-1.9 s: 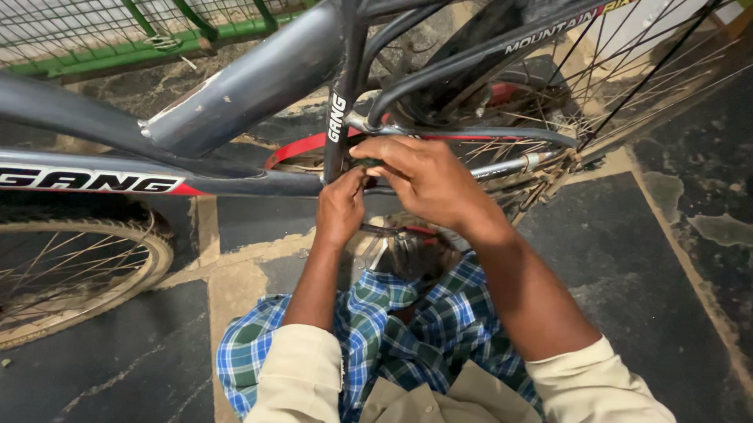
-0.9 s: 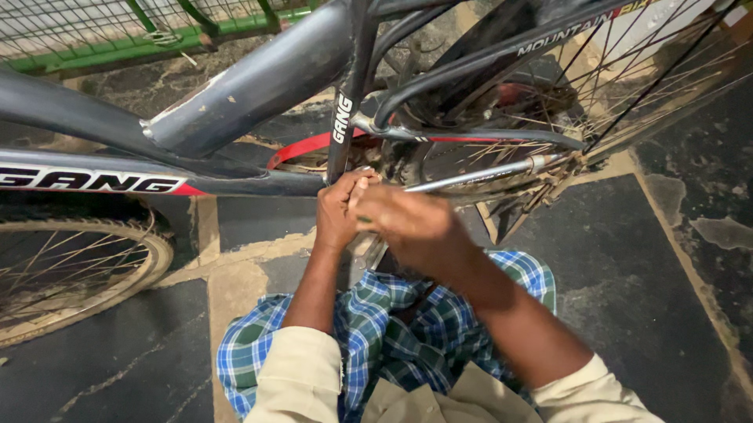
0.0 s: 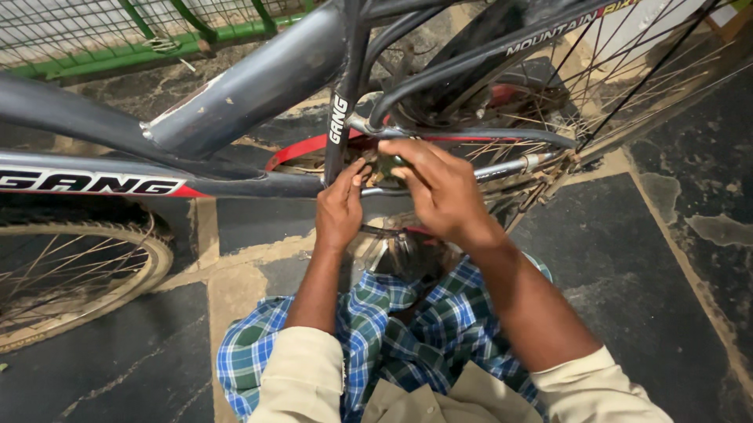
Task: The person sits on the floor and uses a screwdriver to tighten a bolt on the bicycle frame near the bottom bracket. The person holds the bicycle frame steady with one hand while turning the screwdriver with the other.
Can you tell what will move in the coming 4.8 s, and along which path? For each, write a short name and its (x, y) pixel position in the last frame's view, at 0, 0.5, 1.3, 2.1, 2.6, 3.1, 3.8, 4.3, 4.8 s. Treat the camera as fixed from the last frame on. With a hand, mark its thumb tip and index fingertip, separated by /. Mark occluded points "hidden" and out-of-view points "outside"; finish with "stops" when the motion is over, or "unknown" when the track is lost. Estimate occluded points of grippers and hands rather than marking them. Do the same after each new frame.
green-handled screwdriver: (389, 166) (391, 173) (388, 178) (375, 173) (368, 170) hidden hidden (369, 187) (373, 193)
left hand: (357, 175)/(360, 159) (360, 178)/(357, 150) (363, 188)/(370, 162) (367, 190)/(374, 168) (362, 188)/(367, 176) (355, 186)/(362, 174) (384, 205)/(374, 175) (375, 199)/(371, 172) (375, 195)/(375, 174)
right hand: (404, 166)/(387, 141) (405, 177)/(398, 156) (366, 188)/(395, 165) (373, 198)/(361, 183) (362, 176)/(358, 147) (353, 164)/(350, 138) (358, 214)/(367, 203) (348, 221)/(361, 211) (357, 219)/(352, 195)

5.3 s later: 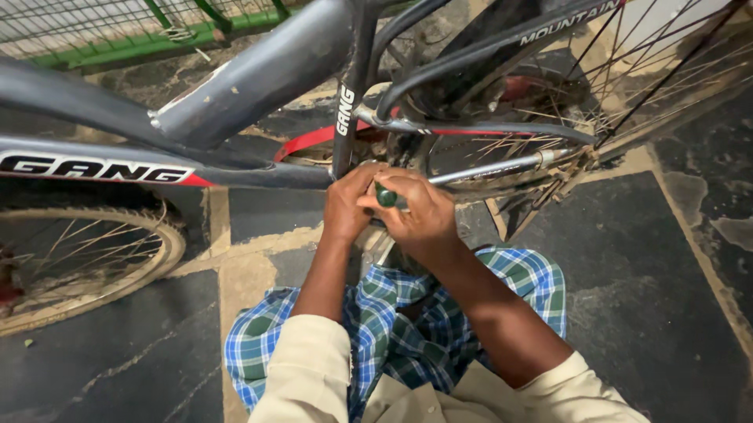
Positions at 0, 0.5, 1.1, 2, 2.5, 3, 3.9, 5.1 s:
green-handled screwdriver: (385, 195) (367, 207) (357, 201) hidden hidden (371, 151) (380, 181) hidden
left hand: (380, 184)/(382, 163) (382, 176)/(380, 166) (370, 178)/(379, 164) (382, 191)/(373, 178) (367, 181)/(371, 163) (369, 175)/(378, 165) (376, 192)/(381, 176) (378, 182)/(383, 160)
right hand: (361, 201)/(388, 181) (352, 212)/(369, 193) (351, 225)/(327, 202) (362, 197)/(347, 167) (375, 167)/(353, 145) (387, 158)/(356, 133) (361, 199)/(354, 182) (366, 203)/(358, 194)

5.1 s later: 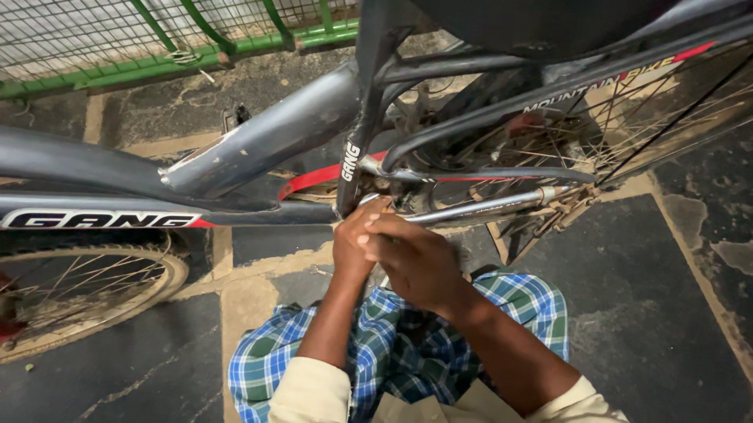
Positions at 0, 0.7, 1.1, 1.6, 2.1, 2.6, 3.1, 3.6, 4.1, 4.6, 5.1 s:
green-handled screwdriver: hidden hidden hidden hidden (392, 219) (386, 228) (393, 227) (390, 232) stops
left hand: (383, 219)/(388, 198) (391, 222)/(386, 201) (389, 221)/(387, 202) (384, 216)/(379, 201) (385, 214)/(386, 199) (390, 221)/(388, 200) (383, 217)/(385, 197) (383, 217)/(387, 198) (401, 235)/(385, 196) (386, 218)/(381, 193) (384, 221)/(384, 195)
right hand: (373, 250)/(365, 244) (377, 240)/(360, 227) (370, 244)/(361, 232) (378, 230)/(371, 200) (372, 233)/(399, 206) (365, 243)/(396, 219) (377, 245)/(407, 221) (394, 249)/(370, 232) (363, 257)/(388, 226) (385, 246)/(365, 232) (370, 247)/(385, 223)

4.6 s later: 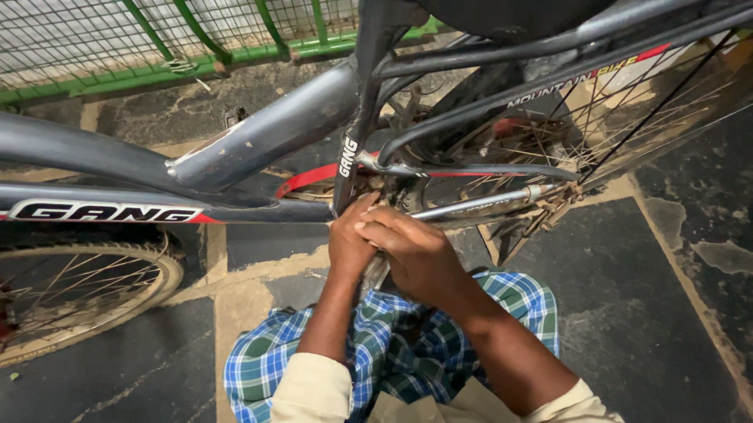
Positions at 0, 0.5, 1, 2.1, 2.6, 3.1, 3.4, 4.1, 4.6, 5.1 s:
right hand: (380, 239)/(362, 224) (366, 240)/(381, 217) (375, 251)/(356, 231) (370, 241)/(385, 216) (380, 239)/(370, 220) (370, 241)/(378, 223) (361, 252)/(370, 218) (369, 247)/(382, 223) (368, 241)/(392, 218) (374, 241)/(383, 218)

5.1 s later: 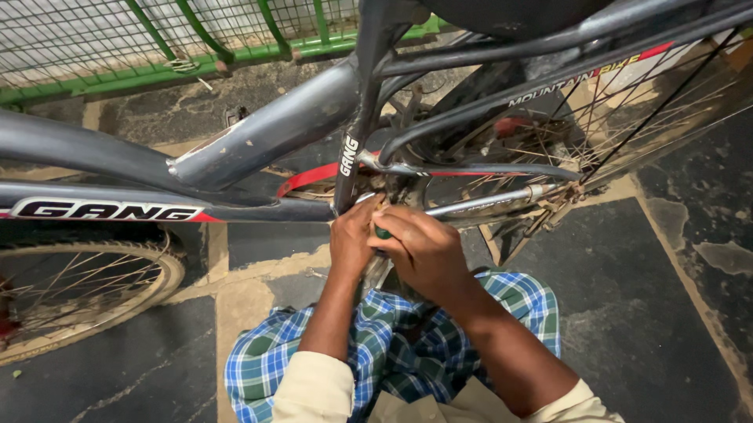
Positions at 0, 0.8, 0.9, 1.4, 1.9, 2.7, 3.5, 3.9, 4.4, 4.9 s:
green-handled screwdriver: (382, 229) (379, 215) (380, 213) (382, 213) (383, 233) hidden (379, 237) (380, 228) (384, 217) (379, 213)
right hand: (373, 239)/(381, 216) (371, 238)/(379, 219) (367, 243)/(377, 223) (378, 254)/(361, 231) (363, 257)/(388, 227) (373, 246)/(367, 224) (366, 246)/(370, 215) (366, 237)/(377, 212) (381, 235)/(388, 204) (368, 245)/(368, 221)

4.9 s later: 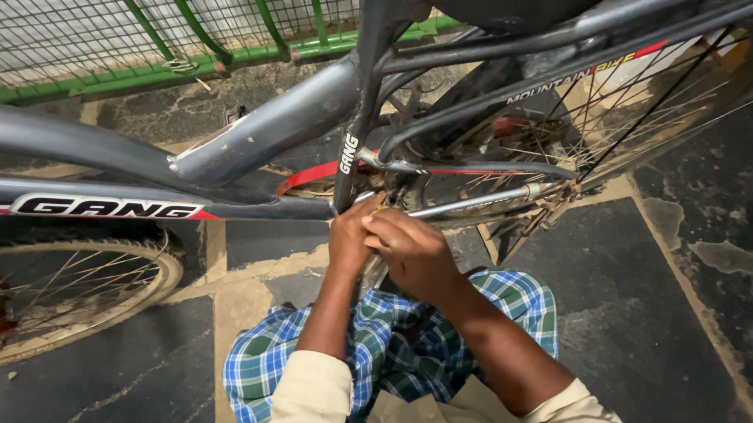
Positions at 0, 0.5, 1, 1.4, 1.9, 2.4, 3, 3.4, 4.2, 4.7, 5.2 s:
green-handled screwdriver: (380, 211) (381, 218) (382, 224) (382, 214) (393, 206) (372, 209) (406, 183) (405, 190) (390, 198) (404, 194) (374, 214)
left hand: (377, 216)/(381, 191) (381, 221)/(383, 200) (376, 212)/(379, 194) (378, 213)/(380, 194) (376, 216)/(378, 193) (365, 213)/(369, 186) (368, 207)/(363, 175) (365, 212)/(364, 180) (368, 207)/(372, 188) (371, 207)/(377, 193) (364, 217)/(374, 198)
right hand: (369, 243)/(369, 218) (366, 248)/(354, 225) (365, 236)/(377, 213) (369, 251)/(374, 237) (377, 208)/(391, 186) (363, 217)/(369, 193) (405, 173)/(414, 147) (397, 186)/(406, 168) (393, 209)/(387, 177) (383, 205)/(417, 184) (390, 216)/(364, 195)

